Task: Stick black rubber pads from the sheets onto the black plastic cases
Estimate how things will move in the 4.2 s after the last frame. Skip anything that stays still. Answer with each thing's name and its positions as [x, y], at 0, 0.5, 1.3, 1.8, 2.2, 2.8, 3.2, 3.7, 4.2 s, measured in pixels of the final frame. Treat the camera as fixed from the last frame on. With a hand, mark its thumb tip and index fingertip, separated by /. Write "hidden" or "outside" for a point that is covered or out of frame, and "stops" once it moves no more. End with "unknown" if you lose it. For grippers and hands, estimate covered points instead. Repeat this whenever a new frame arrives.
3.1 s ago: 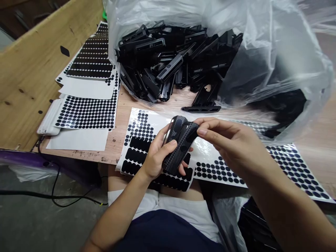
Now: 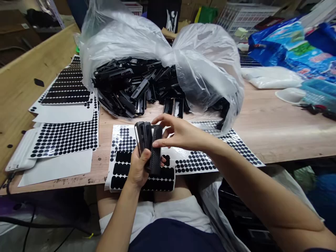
right hand: [154, 142]/[153, 124] [192, 152]/[194, 155] [149, 146]/[156, 148] [146, 147]/[157, 149] [166, 153]/[168, 155] [158, 133]/[162, 136] [155, 134]/[160, 137] [153, 136]/[159, 137] [151, 135]/[158, 138]

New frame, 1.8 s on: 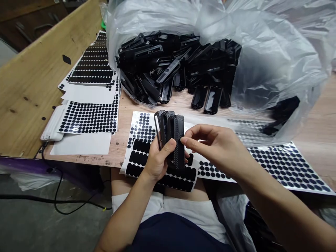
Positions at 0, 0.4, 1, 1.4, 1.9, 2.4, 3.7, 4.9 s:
stack of black plastic cases: [167, 137] [168, 138] [174, 141] [173, 141] [173, 142] [173, 142] [172, 143] [233, 152]
black plastic case: [178, 142] [177, 141] [180, 147] [178, 147] [177, 147] [177, 148] [176, 148] [240, 160]
left hand: [177, 138]/[174, 136] [174, 135]/[176, 137] [175, 140]/[177, 142] [173, 139]/[176, 140] [173, 139]/[176, 141] [172, 140]/[176, 142] [172, 140]/[176, 142] [192, 142]/[170, 117]
right hand: [174, 140]/[184, 145] [190, 150]/[192, 152] [193, 126]/[194, 130] [188, 126]/[190, 131] [186, 128]/[188, 130] [185, 127]/[187, 131] [182, 128]/[186, 132] [235, 139]/[220, 118]

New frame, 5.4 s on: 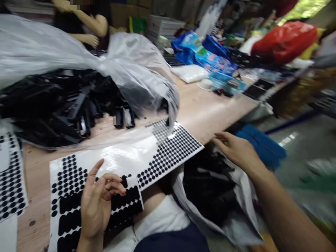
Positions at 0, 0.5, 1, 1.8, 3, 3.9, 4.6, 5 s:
black plastic case: [119, 118] [117, 126] [121, 154] [105, 190] [108, 184] [112, 183] [111, 184] [105, 185]
black plastic case: [129, 118] [125, 119] [117, 137] [124, 155] [124, 155] [124, 155] [124, 155] [132, 151]
left hand: [105, 176]/[103, 161] [97, 180]/[104, 168] [90, 187]/[106, 168] [80, 196]/[112, 184] [99, 185]/[114, 184] [101, 185]/[117, 177] [101, 187]/[116, 176] [96, 187]/[108, 184]
right hand: [213, 142]/[211, 138] [109, 135]/[114, 128] [120, 139]/[124, 145] [133, 146]/[137, 134] [149, 165]/[154, 165] [94, 196]/[111, 186] [102, 187]/[109, 181] [131, 153]/[135, 148]

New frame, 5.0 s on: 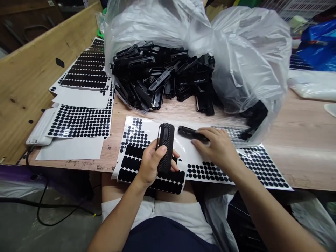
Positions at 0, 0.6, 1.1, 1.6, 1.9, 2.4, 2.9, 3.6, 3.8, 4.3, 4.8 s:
black plastic case: [165, 148] [158, 142] [160, 143] [160, 144] [164, 145] [168, 151] stops
black plastic case: [194, 134] [184, 153] [184, 138] stops
oblong black rubber pad: hidden hidden hidden [177, 158] [187, 154] [174, 141] stops
left hand: [166, 144]/[169, 148] [157, 138]/[162, 140] [160, 140]/[165, 142] [158, 140]/[169, 148] [160, 141]/[171, 152] [162, 145]/[177, 160] [162, 144]/[176, 159] [162, 145]/[177, 161] [162, 144]/[177, 160] [162, 145]/[177, 162] [162, 145]/[175, 160]
right hand: [193, 136]/[195, 133] [188, 145]/[185, 147] [181, 154]/[182, 152] [177, 154]/[177, 156] [188, 153]/[190, 154] [176, 137]/[179, 139] [175, 137]/[178, 138] [176, 138]/[177, 137] [178, 137]/[177, 136] [179, 137]/[177, 136] [177, 139]/[176, 124]

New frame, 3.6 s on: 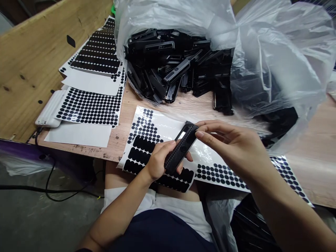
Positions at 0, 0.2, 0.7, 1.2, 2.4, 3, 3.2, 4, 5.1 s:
black plastic case: [181, 148] [180, 147] [180, 148] [180, 147] [172, 134] [171, 133] [169, 132] [169, 131] [173, 135]
black plastic case: [209, 134] [209, 134] [209, 134] [209, 134] [192, 144] [190, 143] [188, 143] [185, 143] [184, 148]
round black rubber pad: hidden hidden hidden hidden [233, 158] [206, 147] [192, 142] [186, 143] [183, 148]
left hand: [175, 139]/[190, 158] [175, 139]/[190, 157] [175, 139]/[190, 160] [175, 140]/[187, 157] [181, 137]/[184, 135] [184, 134]/[179, 135] [185, 136]/[177, 133] [182, 136]/[177, 133] [180, 141]/[181, 140]
right hand: [194, 133]/[194, 133] [195, 133]/[194, 132] [197, 133]/[193, 132] [193, 135]/[195, 118] [236, 155]/[235, 157] [211, 146]/[209, 151] [189, 144]/[192, 149] [184, 146]/[191, 148] [209, 129]/[209, 134]

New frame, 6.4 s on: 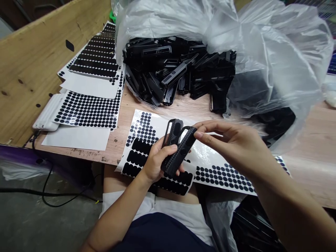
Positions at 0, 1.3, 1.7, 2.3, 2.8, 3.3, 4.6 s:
black plastic case: [172, 137] [168, 140] [172, 139] [166, 134] [163, 134] [164, 135] [167, 136]
black plastic case: [180, 151] [170, 141] [178, 140] [170, 136] [168, 135] [168, 136] [172, 137]
black plastic case: hidden [208, 113] [214, 170] [181, 144] [180, 144] [179, 145] [178, 150]
black plastic case: hidden [217, 110] [207, 115] stops
oblong black rubber pad: [190, 140] [173, 125] hidden hidden hidden hidden hidden
left hand: [178, 144]/[180, 142] [178, 138]/[174, 134] [178, 137]/[174, 132] [181, 138]/[170, 132] [181, 139]/[169, 131] [180, 140]/[169, 131] [178, 143]/[172, 134]
right hand: [193, 134]/[195, 137] [217, 115]/[214, 121] [224, 130]/[216, 149] [193, 158]/[189, 163] [190, 145]/[192, 149] [180, 145]/[187, 150] [205, 133]/[206, 137]

